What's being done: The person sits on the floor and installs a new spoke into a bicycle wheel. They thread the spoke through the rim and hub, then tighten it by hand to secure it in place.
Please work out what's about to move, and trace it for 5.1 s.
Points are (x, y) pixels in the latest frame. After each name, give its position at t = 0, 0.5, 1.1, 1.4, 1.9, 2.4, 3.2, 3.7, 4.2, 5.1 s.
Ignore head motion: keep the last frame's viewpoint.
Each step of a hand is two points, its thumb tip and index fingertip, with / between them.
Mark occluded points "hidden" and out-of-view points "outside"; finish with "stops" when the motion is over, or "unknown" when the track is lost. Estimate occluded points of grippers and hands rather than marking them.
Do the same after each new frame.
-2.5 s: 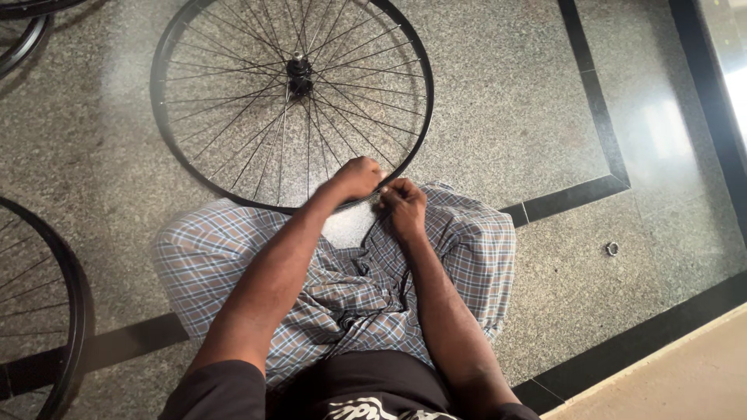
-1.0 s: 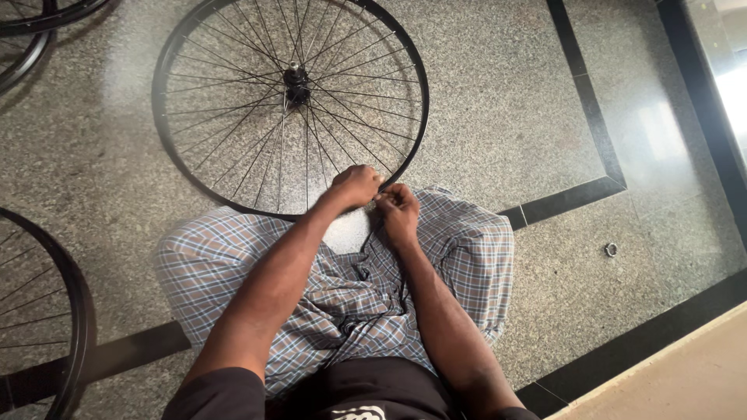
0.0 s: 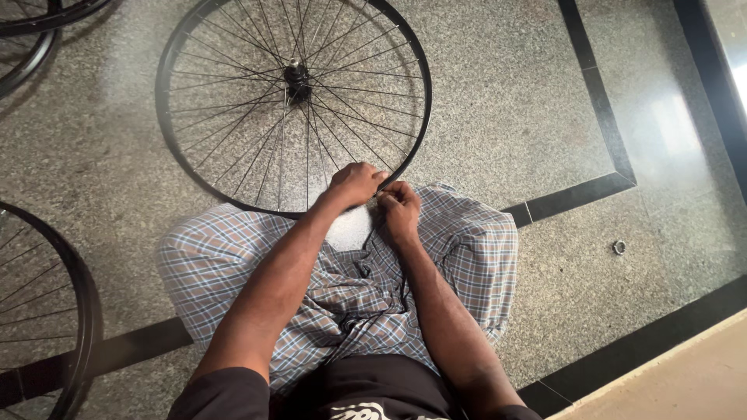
black spoked bicycle wheel: (296, 85) (295, 86) (292, 86) (296, 85) (303, 89) (325, 108) (325, 111) (443, 163) (449, 167) (459, 186)
left hand: (378, 178)/(369, 184) (382, 180)/(377, 183) (373, 178)/(371, 182) (362, 162)/(367, 165) (297, 134)/(282, 126) (337, 150)/(337, 153) (216, 151)/(206, 158) (294, 179)/(296, 166) (313, 181)/(316, 188) (315, 193)/(321, 200)
right hand: (381, 196)/(383, 192) (381, 197)/(381, 194) (380, 195)/(381, 194) (384, 190)/(389, 187) (402, 173)/(409, 169) (394, 168)/(402, 160) (392, 124)/(382, 118) (496, 186)/(498, 185) (500, 196)/(501, 195) (584, 227)/(594, 222)

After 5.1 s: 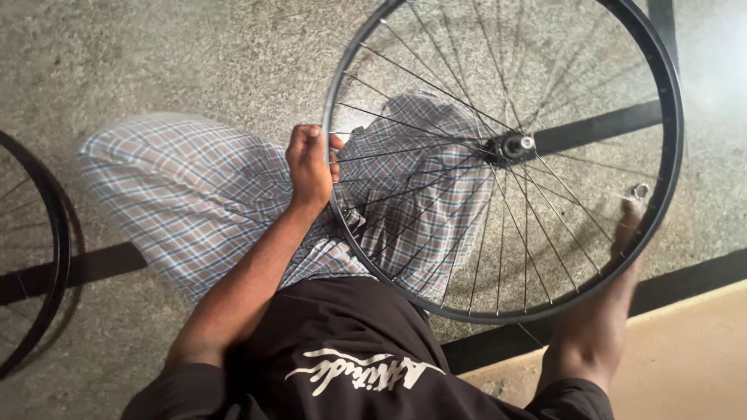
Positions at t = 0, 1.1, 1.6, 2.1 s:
small round metal spoke wrench: (640, 190) (640, 190) (661, 204) (688, 221)
left hand: (316, 125)/(324, 132) (334, 134)/(336, 129) (359, 145)/(354, 113) (353, 128)/(358, 137)
right hand: (636, 191)/(651, 188) (608, 193)/(618, 189) (592, 207)/(598, 204) (712, 216)/(699, 209)

